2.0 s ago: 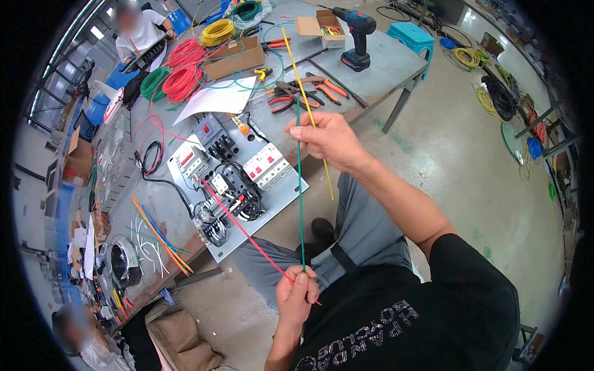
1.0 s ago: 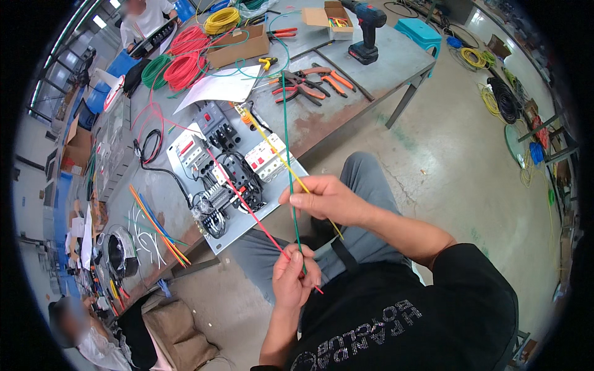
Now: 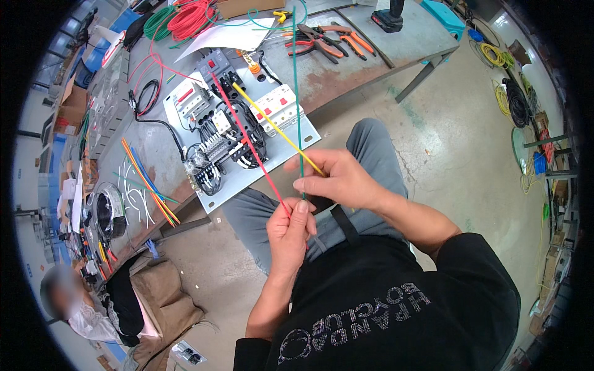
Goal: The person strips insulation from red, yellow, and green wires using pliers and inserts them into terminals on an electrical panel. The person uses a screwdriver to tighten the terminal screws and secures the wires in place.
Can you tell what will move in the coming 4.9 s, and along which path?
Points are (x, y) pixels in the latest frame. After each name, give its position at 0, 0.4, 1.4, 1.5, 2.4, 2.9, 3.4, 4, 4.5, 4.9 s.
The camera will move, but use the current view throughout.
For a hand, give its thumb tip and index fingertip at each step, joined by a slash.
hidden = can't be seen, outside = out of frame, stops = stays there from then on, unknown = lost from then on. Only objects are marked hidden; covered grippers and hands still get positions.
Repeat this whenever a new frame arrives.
red wire piece: (257, 158) (281, 169) (318, 125) (317, 122) (315, 117) (339, 147) (346, 156) (329, 130) outside (306, 11)
green wire piece: (298, 111) (330, 120) (348, 112) (347, 109) (332, 99) (377, 53) (385, 61) (336, 142) outside (298, 11)
yellow wire piece: (295, 147) (339, 94) (346, 123) (346, 123) (344, 131) (372, 82) (367, 95) (337, 142) outside (302, 17)
left hand: (303, 203)/(312, 209) (299, 204)/(317, 208) (311, 207)/(326, 204) (310, 207)/(325, 204) (313, 219)/(326, 220) (317, 247)/(333, 252) (318, 256)/(335, 265) (319, 227)/(334, 229) (318, 221)/(324, 207) (317, 233)/(322, 221)
right hand: (299, 183)/(290, 167) (330, 101)/(317, 105) (320, 103)/(324, 117) (314, 118)/(317, 125) (311, 146)/(302, 132) (350, 61)/(338, 60) (358, 63)/(343, 62) (313, 123)/(326, 156) outside (294, 29)/(291, 49)

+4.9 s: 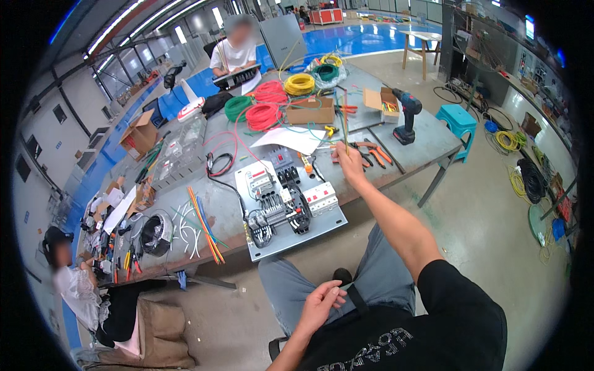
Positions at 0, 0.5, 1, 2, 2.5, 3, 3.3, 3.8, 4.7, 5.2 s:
red wire piece: (347, 130) (335, 197) (316, 278) (331, 272) (331, 271) (333, 267) (332, 268) (330, 262) (323, 241) (315, 266)
green wire piece: (343, 130) (334, 196) (319, 275) (331, 271) (330, 270) (332, 266) (332, 267) (328, 262) (327, 243) (321, 260)
yellow wire piece: (344, 134) (301, 186) (321, 274) (327, 273) (327, 272) (330, 268) (330, 268) (326, 263) (309, 268) (310, 269)
orange-handled wire stripper: (374, 153) (374, 153) (374, 153) (374, 153) (374, 153) (374, 153) (377, 153) (380, 149) (358, 206) (349, 215)
left hand: (336, 290)/(341, 284) (347, 290)/(347, 278) (319, 281)/(316, 277) (328, 279)/(330, 279) (326, 280)/(329, 280) (330, 277)/(332, 279) (329, 275)/(331, 280) (325, 271)/(327, 275) (325, 248)/(323, 250) (324, 246)/(328, 249)
right hand: (339, 143)/(335, 157) (316, 195)/(315, 194) (333, 274)/(335, 266) (346, 214)/(349, 212) (375, 160)/(381, 152) (350, 166)/(361, 154) (361, 154)/(367, 151) (375, 154)/(383, 155) (347, 217)/(348, 220) (334, 234)/(332, 235)

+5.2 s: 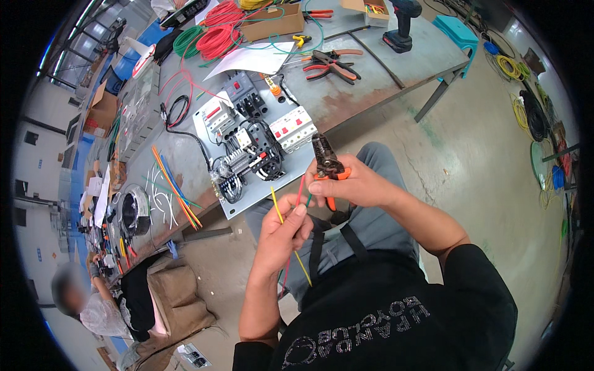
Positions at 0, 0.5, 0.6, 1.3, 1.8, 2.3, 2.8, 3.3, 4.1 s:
red wire piece: (294, 232) (285, 232) (284, 232) (279, 227) (278, 231) stops
green wire piece: (301, 224) (286, 230) (285, 232) (283, 227) (282, 233) stops
yellow wire piece: (289, 237) (282, 232) (281, 230) (276, 232) stops
orange-handled wire stripper: (329, 169) (325, 168) (321, 166) (307, 178) (304, 184) (301, 184) (302, 186) stops
left hand: (302, 204)/(308, 205) (289, 194)/(298, 188) (288, 193)/(297, 188) (279, 195)/(286, 188) (278, 199)/(283, 191) (278, 200)/(281, 191) (277, 201)/(281, 190) (279, 201)/(279, 189) (277, 200)/(283, 192)
right hand: (312, 189)/(310, 187) (312, 172)/(300, 177) (311, 175)/(302, 173) (308, 188)/(293, 159) (307, 187)/(289, 162) (307, 187)/(289, 162) (307, 188)/(288, 165) stops

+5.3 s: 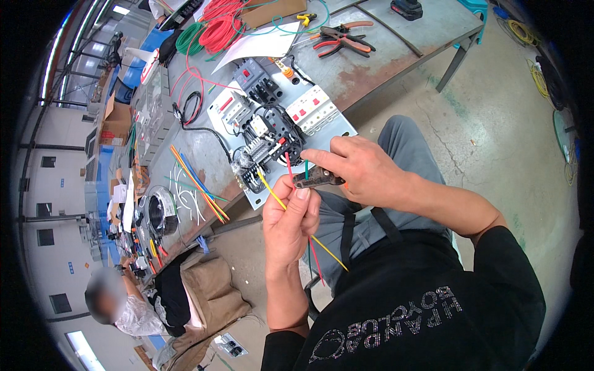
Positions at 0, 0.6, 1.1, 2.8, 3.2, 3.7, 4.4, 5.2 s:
yellow wire piece: (299, 223) (301, 223) (299, 222) (307, 229) (310, 229) (299, 222) stops
orange-handled wire stripper: (323, 177) (323, 175) (322, 175) (350, 129) (336, 135) (337, 146) (319, 171) (317, 171)
left hand: (303, 188)/(308, 180) (303, 186)/(308, 184) (303, 185)/(308, 185) (316, 186)/(327, 189) (321, 190)/(333, 186) (300, 177)/(311, 170) (300, 183)/(305, 173) (299, 181)/(302, 173)
right hand: (333, 173)/(310, 156) (336, 171)/(311, 150) (334, 171)/(311, 151) (333, 149)/(328, 150) (317, 156)/(318, 157) (323, 153)/(318, 133) (329, 170)/(305, 140) (327, 172)/(300, 143)

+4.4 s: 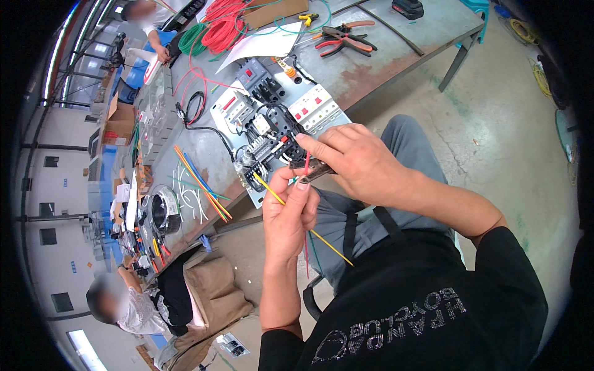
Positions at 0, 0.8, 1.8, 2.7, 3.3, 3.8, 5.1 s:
red wire piece: (305, 218) (305, 220) (298, 232) (315, 237) (309, 222) (307, 222) (306, 218)
yellow wire piece: (301, 221) (299, 220) (294, 230) (314, 218) (309, 219) (307, 222) (306, 215)
orange-handled wire stripper: (321, 169) (319, 169) (423, 45) (327, 159) (337, 153) (324, 173) (324, 173)
left hand: (302, 181)/(306, 171) (300, 179)/(303, 171) (296, 185)/(303, 186) (317, 182)/(321, 183) (305, 178)/(314, 169) (303, 184)/(310, 177) (304, 184)/(306, 179)
right hand: (331, 168)/(306, 138) (329, 170)/(302, 141) (392, 40)/(382, 38) (308, 172)/(311, 159) (327, 162)/(320, 138) (331, 176)/(307, 144) (330, 173)/(307, 146)

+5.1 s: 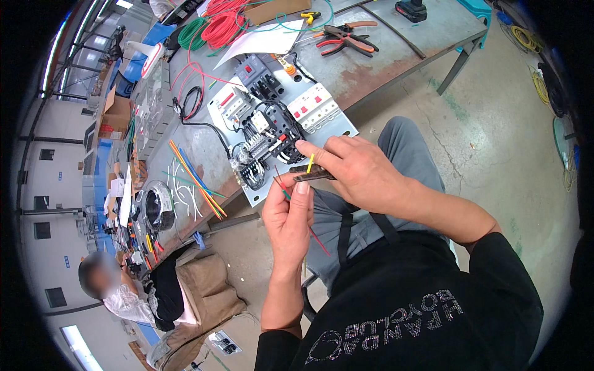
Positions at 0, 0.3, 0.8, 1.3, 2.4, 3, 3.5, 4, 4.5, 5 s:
red wire piece: (303, 218) (303, 218) (303, 217) (303, 220) (307, 222) (314, 213) (311, 222) (312, 222) (301, 216) (298, 209)
green wire piece: (301, 217) (301, 217) (302, 216) (302, 219) (306, 221) (314, 211) (313, 220) (314, 221) (300, 213) (297, 207)
yellow wire piece: (303, 215) (304, 215) (304, 215) (305, 219) (307, 220) (313, 211) (308, 215) (310, 216) (315, 175) (313, 169)
orange-handled wire stripper: (322, 173) (322, 173) (322, 173) (321, 174) (322, 173) (331, 156) (327, 165) stops
left hand: (302, 184)/(303, 179) (303, 183)/(305, 179) (303, 183)/(304, 181) (303, 185)/(304, 182) (301, 181)/(307, 180) (312, 168)/(323, 168) (305, 173)/(316, 172) (308, 176)/(319, 173) (311, 181)/(312, 175) (310, 182)/(313, 185)
right hand: (328, 174)/(306, 145) (329, 174)/(306, 150) (331, 172)/(303, 145) (334, 174)/(303, 145) (329, 173)/(306, 155) (335, 153)/(311, 129) (336, 163)/(305, 138) (336, 163)/(303, 137) (336, 162)/(303, 133) (334, 168)/(317, 150)

